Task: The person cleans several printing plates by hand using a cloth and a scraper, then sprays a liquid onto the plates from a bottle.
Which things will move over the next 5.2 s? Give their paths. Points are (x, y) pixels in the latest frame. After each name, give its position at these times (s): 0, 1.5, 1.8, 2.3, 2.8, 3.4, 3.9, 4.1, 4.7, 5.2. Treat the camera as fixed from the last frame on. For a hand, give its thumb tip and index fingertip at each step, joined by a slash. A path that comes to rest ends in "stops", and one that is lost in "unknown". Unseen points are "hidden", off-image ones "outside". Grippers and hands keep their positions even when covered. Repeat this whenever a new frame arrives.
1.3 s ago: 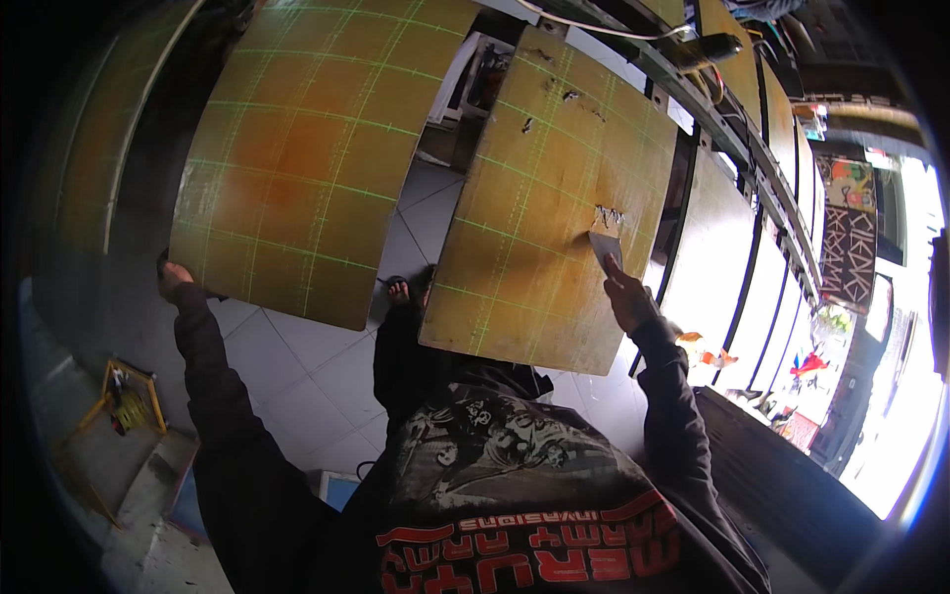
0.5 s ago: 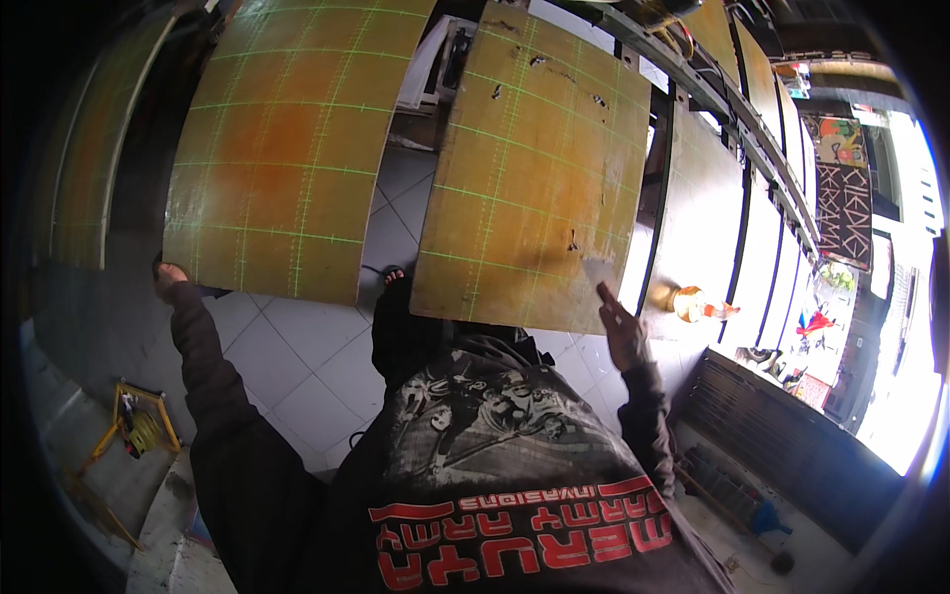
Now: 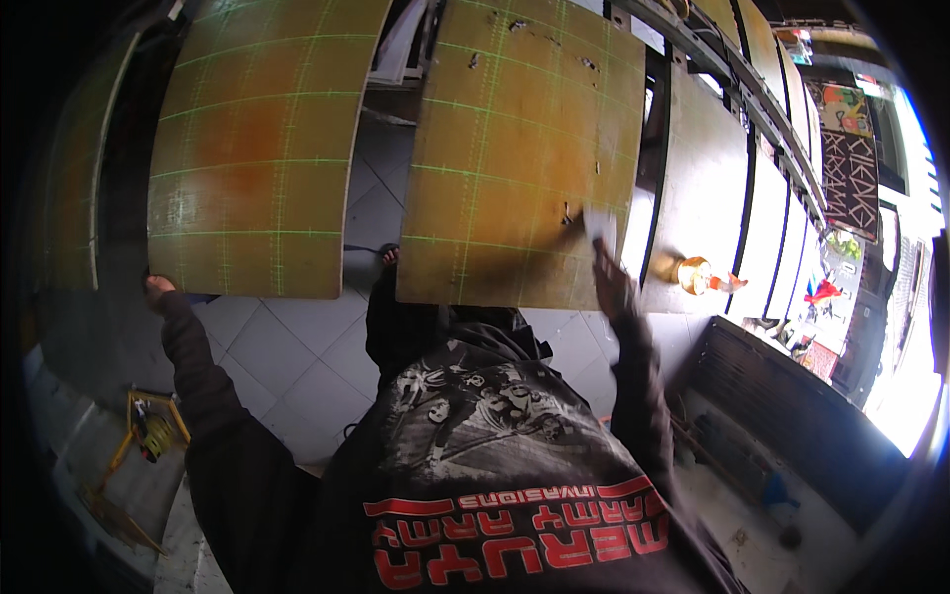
metal scraper with pale handle: (600, 232) (620, 291) (599, 307) (607, 233) (618, 208) (624, 229) (622, 234) (631, 219) (621, 261) (592, 254)
dark navy cloth: (197, 298) (214, 288) (213, 292) (206, 306) (205, 304) (205, 305) (198, 302) (208, 295) stops
right hand: (602, 270)/(601, 246) (623, 319)/(624, 296) (602, 331)/(605, 307) (616, 267)/(614, 245) (624, 251)/(620, 227) (628, 266)/(626, 238) (631, 263)/(628, 238) (636, 260)/(634, 234) (627, 295)/(628, 270) (594, 295)/(593, 271)

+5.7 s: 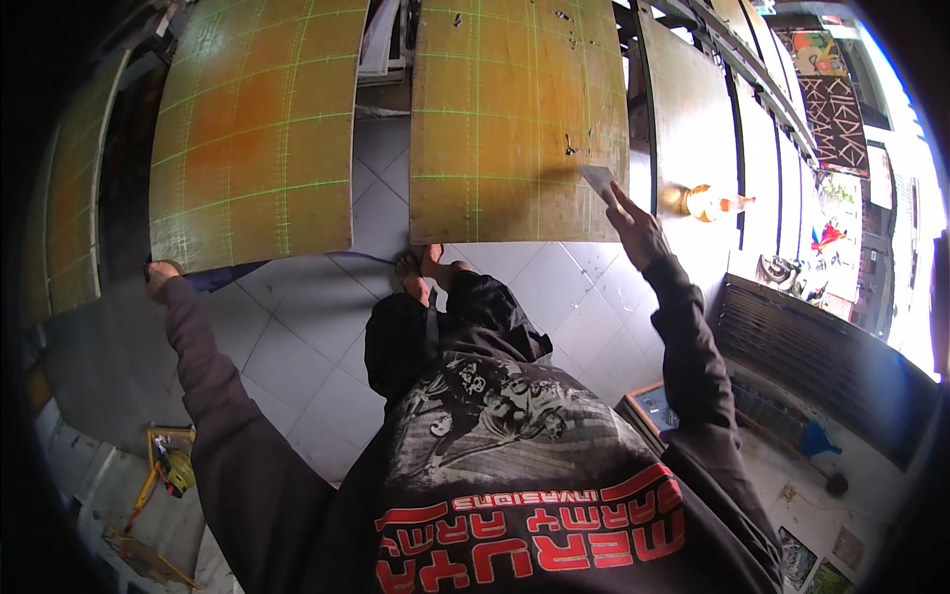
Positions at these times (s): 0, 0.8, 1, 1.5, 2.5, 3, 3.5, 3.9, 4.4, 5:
metal scraper with pale handle: (600, 183) (593, 188) (611, 171) (656, 50) outside outside outside (519, 48) (516, 21) outside
dark navy cloth: (217, 278) (337, 328) (411, 324) (482, 286) (419, 266) (420, 277) (414, 266) (401, 268) (437, 299) (416, 308)
left hand: (152, 259)/(150, 264) (292, 347)/(289, 312) (383, 349)/(380, 320) (447, 308)/(450, 285) (422, 251)/(411, 245) (417, 272)/(420, 251) (410, 257)/(408, 238) (404, 248)/(401, 228) (413, 328)/(410, 308) (392, 322)/(391, 307)
right hand: (612, 209)/(615, 183) (613, 235)/(624, 189) (628, 212)/(634, 168) (678, 87)/(673, 47) outside outside outside (546, 41)/(540, 40) (542, 27)/(542, 24) outside

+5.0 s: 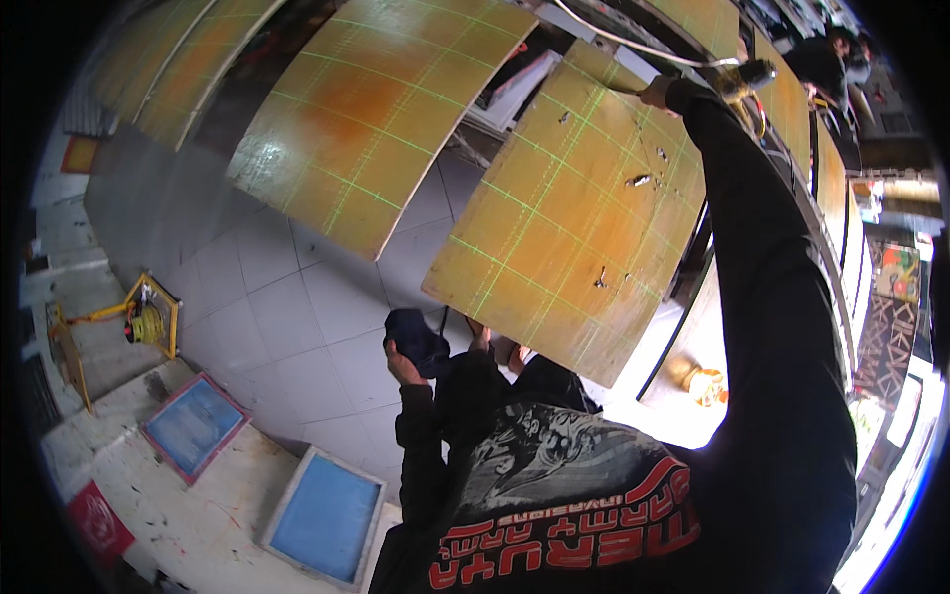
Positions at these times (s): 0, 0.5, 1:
metal scraper with pale handle: (634, 94) (650, 197) (646, 205)
dark navy cloth: (417, 340) (436, 310) (431, 305)
left hand: (391, 337)/(399, 325) (417, 282)/(425, 271) (422, 273)/(433, 259)
right hand: (647, 100)/(657, 105) (656, 213)/(651, 203) (652, 214)/(650, 214)

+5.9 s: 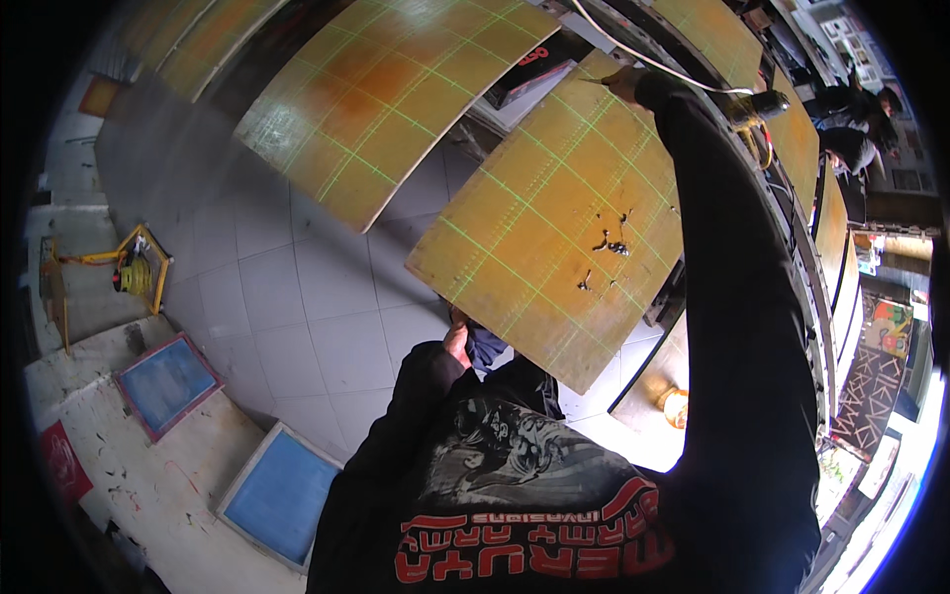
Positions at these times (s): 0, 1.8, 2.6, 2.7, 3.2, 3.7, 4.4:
metal scraper with pale handle: (597, 82) (688, 181) (625, 246) (612, 250) (592, 292) (591, 290) (548, 367)
dark navy cloth: (484, 343) (515, 362) (532, 349) (523, 349) (530, 344) (529, 351) (527, 358)
left hand: (463, 318)/(485, 308) (497, 316)/(518, 316) (503, 303)/(536, 300) (496, 311)/(525, 308) (507, 327)/(534, 321) (506, 327)/(527, 317) (492, 337)/(526, 327)
right hand: (609, 82)/(604, 72) (688, 180)/(693, 190) (627, 242)/(641, 254) (618, 251)/(636, 264) (591, 288)/(614, 303) (594, 291)/(614, 302) (551, 382)/(552, 365)

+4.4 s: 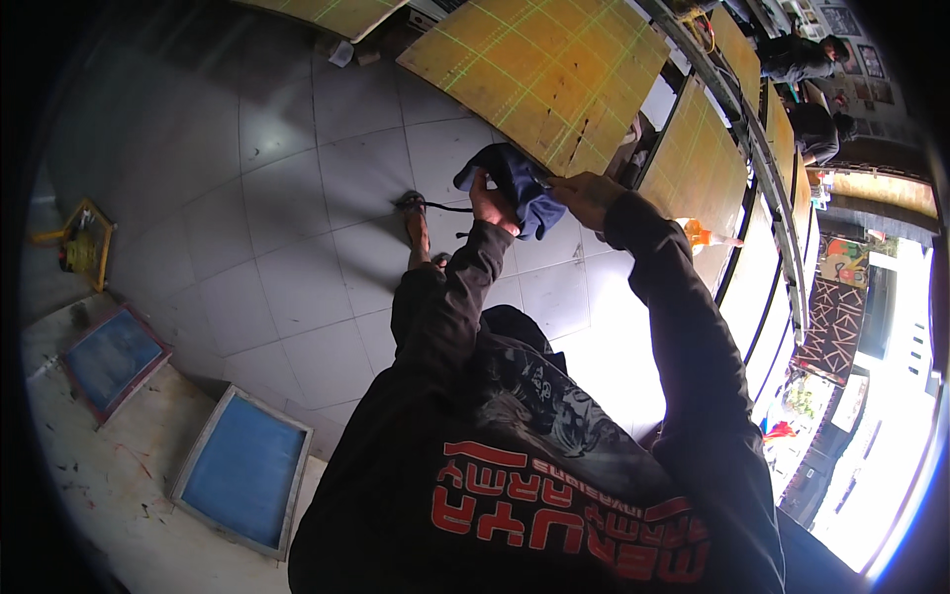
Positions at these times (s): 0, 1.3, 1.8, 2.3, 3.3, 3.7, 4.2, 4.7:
metal scraper with pale handle: (546, 183) (590, 252) (578, 212) (566, 210) (502, 231) (553, 219) (567, 214) (573, 211)
dark navy cloth: (518, 187) (497, 204) (495, 200) (510, 195) (466, 194) (488, 187) (485, 176) (486, 175)
left hand: (480, 164)/(514, 155) (447, 184)/(487, 171) (444, 182)/(484, 174) (467, 171)/(507, 162) (435, 166)/(467, 164) (441, 152)/(471, 151) (448, 150)/(479, 150) (463, 142)/(494, 151)
right hand: (553, 193)/(548, 186) (598, 270)/(581, 258) (593, 232)/(586, 223) (578, 235)/(572, 205) (493, 236)/(479, 245) (535, 225)/(532, 232) (540, 199)/(541, 204) (536, 194)/(533, 200)

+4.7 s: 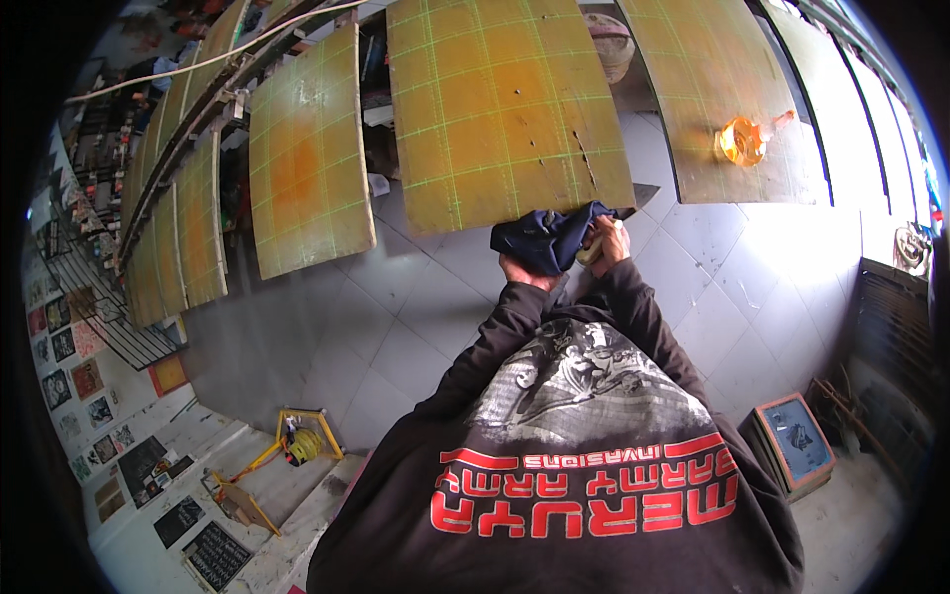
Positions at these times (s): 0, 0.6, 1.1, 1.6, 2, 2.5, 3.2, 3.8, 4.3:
metal scraper with pale handle: (635, 200) (639, 208) (633, 219) (632, 205) (567, 240) (571, 251) (605, 237) (615, 12) outside
dark navy cloth: (548, 238) (547, 243) (560, 260) (568, 264) (523, 284) (536, 310) (522, 276) (571, 252) (588, 263)
left hand: (510, 232)/(536, 216) (521, 232)/(542, 219) (516, 262)/(534, 237) (553, 251)/(559, 235) (532, 247)/(518, 243) (524, 308)/(519, 293) (510, 297)/(509, 281) (553, 248)/(544, 241) (585, 248)/(570, 252)
right hand: (596, 214)/(598, 220) (596, 220)/(600, 223) (620, 243)/(618, 243) (613, 224)/(615, 229) (560, 247)/(562, 249) (584, 260)/(589, 264) (638, 261)/(630, 255) outside outside

